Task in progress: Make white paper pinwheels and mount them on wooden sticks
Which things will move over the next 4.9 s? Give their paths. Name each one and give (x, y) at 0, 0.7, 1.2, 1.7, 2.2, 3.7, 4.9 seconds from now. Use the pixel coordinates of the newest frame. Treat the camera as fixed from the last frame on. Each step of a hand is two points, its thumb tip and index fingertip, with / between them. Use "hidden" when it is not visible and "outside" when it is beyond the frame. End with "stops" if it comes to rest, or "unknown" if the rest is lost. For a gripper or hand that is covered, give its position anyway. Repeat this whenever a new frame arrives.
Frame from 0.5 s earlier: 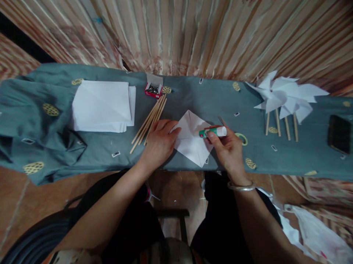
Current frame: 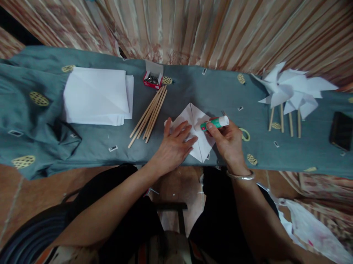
right hand: (208, 123)/(209, 125) (207, 121)/(209, 127) (203, 121)/(206, 127) (202, 123)/(204, 130) (202, 123)/(205, 129) (204, 123)/(207, 130) (200, 127)/(205, 128)

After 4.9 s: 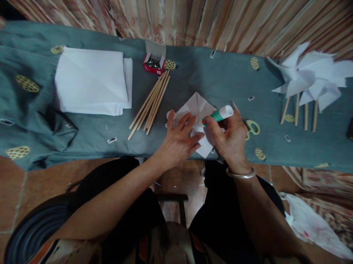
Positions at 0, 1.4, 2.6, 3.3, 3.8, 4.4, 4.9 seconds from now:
green and white glue stick: (215, 117) (235, 119) (219, 123) (214, 127) (207, 131) (145, 91) (134, 98)
white glue stick cap: hidden hidden (193, 119) (197, 125) (191, 130) (129, 96) (124, 106)
left hand: (198, 145)/(203, 136) (182, 129)/(190, 115) (199, 128)/(193, 115) (198, 132)/(193, 118) (195, 137)/(193, 125) (144, 100)/(139, 90) (130, 108)/(128, 98)
right hand: (206, 118)/(211, 119) (237, 116)/(234, 118) (229, 124)/(224, 120) (222, 127)/(214, 125) (214, 130)/(207, 126) (216, 126)/(210, 117) (223, 130)/(216, 124)

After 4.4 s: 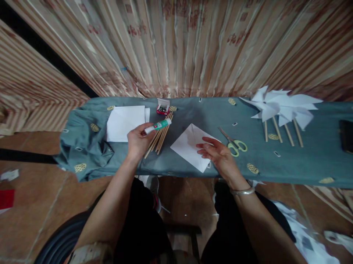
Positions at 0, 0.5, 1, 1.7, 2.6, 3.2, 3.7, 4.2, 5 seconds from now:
green and white glue stick: (158, 126) (151, 131) stops
white glue stick cap: (149, 130) (145, 136) stops
left hand: (157, 132)/(155, 126) (148, 137)/(148, 131) (167, 142)/(166, 135) (193, 164)/(194, 158) (192, 158)/(196, 153) stops
right hand: (203, 144)/(202, 140) (209, 147)/(207, 144) (215, 151)/(212, 145) (208, 160)/(200, 153) (201, 153)/(200, 154) (199, 151)/(198, 151) (199, 152)/(197, 151) (200, 152)/(196, 151) (200, 154)/(192, 146)

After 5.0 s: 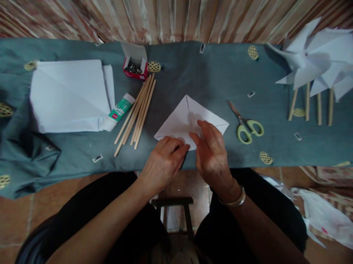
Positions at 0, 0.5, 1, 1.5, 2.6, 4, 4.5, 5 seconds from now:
slit white paper square: (191, 128) (191, 129) (192, 132) (186, 136) (183, 133) stops
left hand: (185, 153)/(190, 148) (186, 152)/(189, 148) (182, 153)/(189, 148) (172, 149)/(181, 142) (185, 162)/(185, 159) stops
right hand: (198, 146)/(187, 135) (207, 142)/(195, 129) (218, 129)/(216, 113) (212, 142)/(211, 134) (195, 146)/(192, 145) (191, 145)/(189, 144) (191, 148)/(179, 141) (186, 149)/(177, 140)

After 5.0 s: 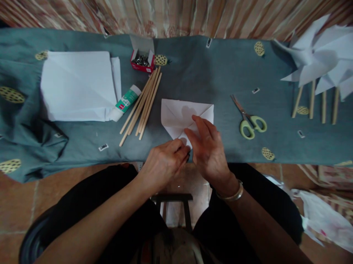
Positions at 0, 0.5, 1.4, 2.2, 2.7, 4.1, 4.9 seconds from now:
slit white paper square: (186, 125) (186, 125) (189, 124) (189, 122) (200, 132) (196, 127) (196, 128)
left hand: (187, 154)/(188, 153) (187, 155)/(189, 151) (170, 141)/(178, 133) (194, 150)/(193, 149) (192, 154)/(192, 154) (192, 157)/(197, 150) (192, 156)/(197, 150)
right hand: (190, 140)/(181, 132) (205, 134)/(194, 119) (221, 117)/(216, 107) (233, 130)/(226, 123) (219, 149)/(209, 140) (201, 138)/(200, 138) (202, 137)/(200, 137)

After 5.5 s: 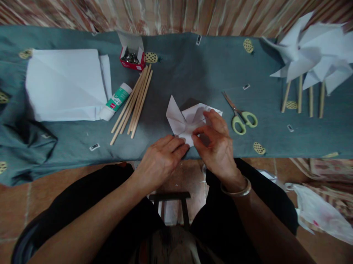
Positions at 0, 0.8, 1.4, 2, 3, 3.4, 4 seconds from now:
left hand: (184, 153)/(189, 148) (184, 154)/(188, 148) (185, 154)/(188, 148) (186, 152)/(189, 146) (182, 148)/(185, 137) (186, 155)/(188, 152) (183, 156)/(182, 156)
right hand: (194, 135)/(192, 135) (194, 139)/(185, 131) (195, 139)/(183, 130) (207, 136)/(193, 123) (215, 135)/(214, 125) (225, 134)/(216, 126) (207, 143)/(202, 144)

